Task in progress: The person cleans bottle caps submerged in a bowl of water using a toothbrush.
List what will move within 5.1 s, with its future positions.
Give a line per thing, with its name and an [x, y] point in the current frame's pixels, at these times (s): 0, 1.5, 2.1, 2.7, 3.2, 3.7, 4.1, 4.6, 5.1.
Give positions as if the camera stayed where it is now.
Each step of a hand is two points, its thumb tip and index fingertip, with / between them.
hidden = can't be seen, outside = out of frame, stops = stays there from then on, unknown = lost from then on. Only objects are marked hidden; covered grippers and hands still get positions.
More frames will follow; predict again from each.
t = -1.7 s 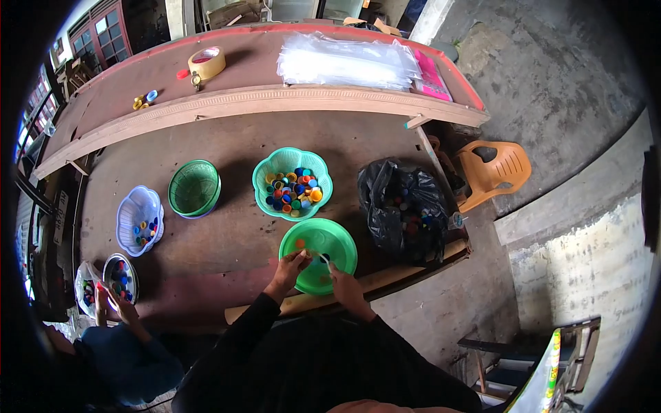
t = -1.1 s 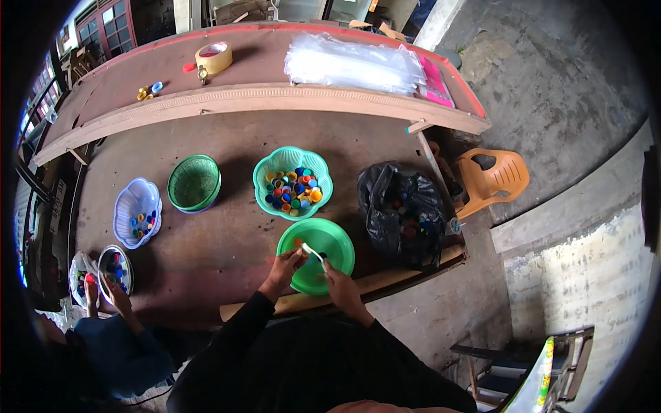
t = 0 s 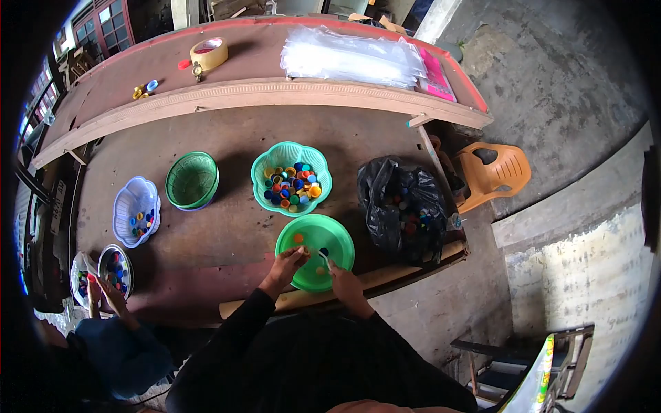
white and green toothbrush: [326, 259] [325, 256] [316, 254] [344, 279] [341, 273] [337, 270] [328, 257] [318, 255] [323, 251]
left hand: [300, 249]/[305, 249] [297, 247]/[299, 246] [300, 248]/[304, 247] [309, 256]/[309, 251] [306, 215]/[304, 202] [308, 253]/[308, 249] [310, 251]/[310, 248] [300, 247]/[306, 245] [300, 249]/[297, 251]
right hand: [331, 273]/[331, 261] [332, 272]/[332, 260] [326, 273]/[324, 260] [352, 294]/[349, 281] [352, 290]/[350, 279] [347, 287]/[345, 274] [336, 274]/[335, 261] [327, 273]/[325, 263] [331, 264]/[329, 253]

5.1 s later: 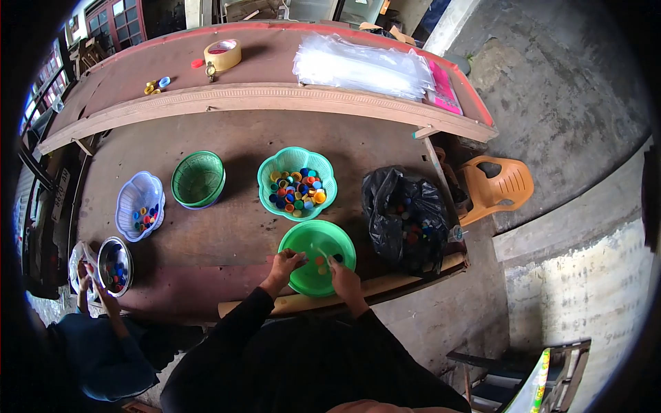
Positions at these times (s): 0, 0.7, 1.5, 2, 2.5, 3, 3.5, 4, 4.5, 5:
white and green toothbrush: [325, 256] [329, 253] [336, 264] [329, 264] [339, 254] [348, 261] [322, 266] [323, 261] [327, 261] [331, 267]
orange bottle cap: [319, 260] [319, 260] [319, 260] [319, 260] [319, 260] [309, 245] [294, 260] [294, 268] [293, 282] [299, 278]
left hand: [302, 253]/[299, 255] [302, 258]/[303, 251] [308, 266]/[306, 257] [304, 257]/[306, 254] [305, 222]/[304, 210] [321, 259]/[325, 253] [304, 249]/[311, 253] [313, 261]/[309, 252] [313, 270]/[308, 257] [312, 270]/[306, 258]
right hand: [332, 270]/[331, 259] [338, 268]/[335, 260] [343, 274]/[340, 265] [334, 276]/[333, 267] [344, 266]/[344, 257] [356, 276]/[358, 268] [332, 285]/[332, 274] [337, 279]/[339, 269] stops

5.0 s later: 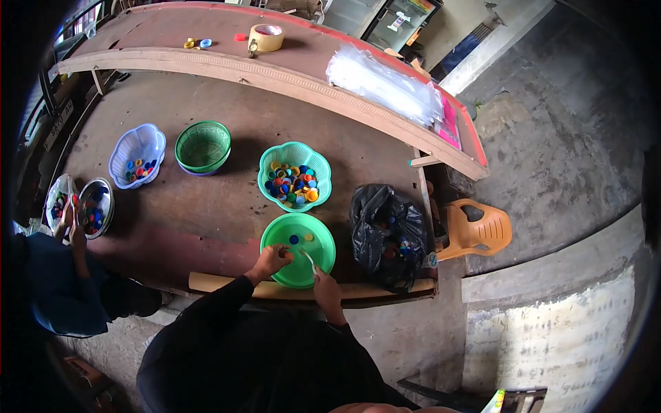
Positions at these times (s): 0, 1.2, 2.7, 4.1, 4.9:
white and green toothbrush: [311, 261] [306, 272] [331, 242] [291, 249] [299, 244]
yellow bottle cap: [309, 237] [309, 237] [309, 237] [299, 239] [295, 246]
left hand: [292, 260]/[288, 248] [289, 251]/[290, 252] [300, 204]/[300, 199] [283, 240]/[289, 239] [277, 239]/[288, 247]
right hand: [316, 276]/[316, 267] [307, 284]/[309, 278] [337, 257]/[337, 252] [301, 263]/[297, 251] [307, 255]/[310, 252]

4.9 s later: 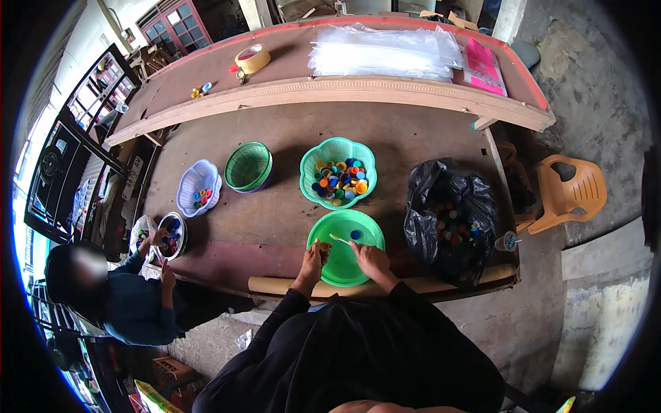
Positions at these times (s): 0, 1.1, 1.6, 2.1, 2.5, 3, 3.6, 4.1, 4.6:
white and green toothbrush: [344, 242] [344, 245] [338, 251] [361, 236] [371, 239] [372, 233] [353, 242] [346, 250] [344, 242]
yellow bottle cap: [323, 247] [325, 249] [321, 249] [323, 242] [335, 195] hidden hidden hidden hidden
dark blue bottle cap: [355, 234] [355, 234] [355, 234] [355, 234] [355, 234] [356, 243] [341, 242] [337, 244] [329, 242]
left hand: [316, 240]/[330, 247] [337, 252]/[334, 247] [334, 254]/[331, 247] [333, 244]/[329, 239] [342, 203]/[339, 192] [356, 245]/[355, 241] [330, 237]/[336, 233] [328, 244]/[333, 239] [320, 241]/[327, 241]
right hand: [352, 252]/[357, 249] [352, 248]/[367, 259] [346, 256]/[361, 263] [366, 242]/[376, 249] [378, 245]/[384, 255] [379, 238]/[385, 243] [361, 252]/[365, 253] [354, 259]/[358, 259] [351, 251]/[356, 252]

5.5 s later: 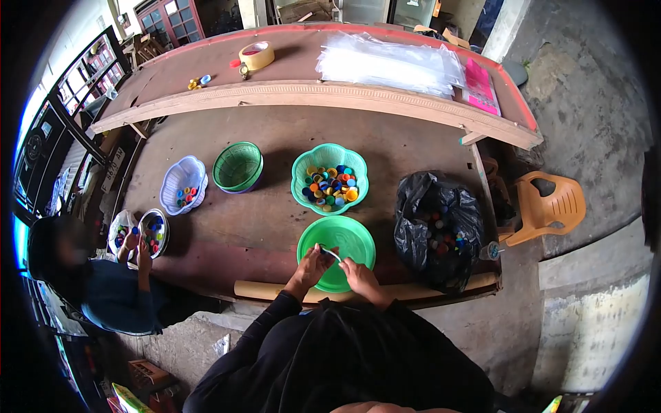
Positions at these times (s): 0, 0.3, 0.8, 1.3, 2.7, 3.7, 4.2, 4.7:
handful of mixed bottle caps: hidden hidden hidden hidden hidden hidden [436, 230] [411, 250]
left hand: [317, 246]/[326, 244] [314, 246]/[321, 244] [308, 246]/[318, 252] [325, 253]/[323, 252] [305, 259]/[304, 239] stops
right hand: [342, 263]/[346, 264] [340, 261]/[345, 262] [338, 264]/[343, 264] [348, 262]/[353, 263] [356, 260]/[352, 251] [426, 248]/[436, 230] [424, 228]/[425, 223] [422, 232]/[423, 226]

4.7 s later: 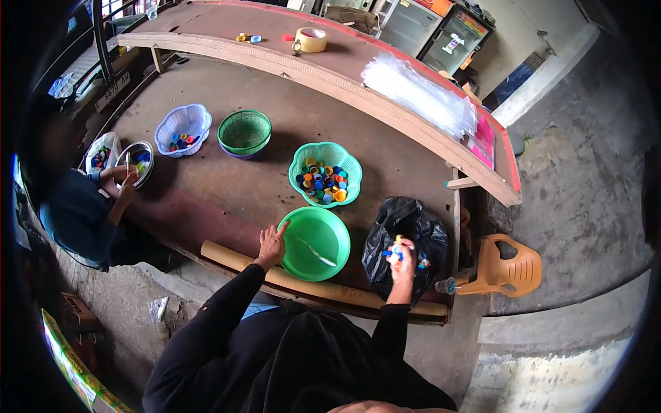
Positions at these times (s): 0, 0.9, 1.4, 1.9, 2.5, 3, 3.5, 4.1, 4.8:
white and green toothbrush: [316, 254] [306, 239] [304, 242] [313, 237] [316, 253] [327, 241] [324, 240] [317, 249] [320, 249]
handful of mixed bottle caps: [396, 252] [299, 240] stops
left hand: [280, 239]/[286, 221] [282, 241]/[287, 221] [281, 236]/[290, 218] [291, 237]/[295, 230] [304, 240]/[304, 237] [300, 234]/[301, 230] [296, 240]/[301, 235] [292, 250]/[300, 243] [300, 252]/[306, 243]
right hand: [400, 245]/[401, 240] [304, 249]/[314, 237] [300, 244]/[311, 228] [310, 241]/[313, 241] [313, 241]/[314, 244] [315, 238]/[317, 241] [315, 238]/[314, 239] [308, 251]/[313, 255] [313, 251]/[322, 247]

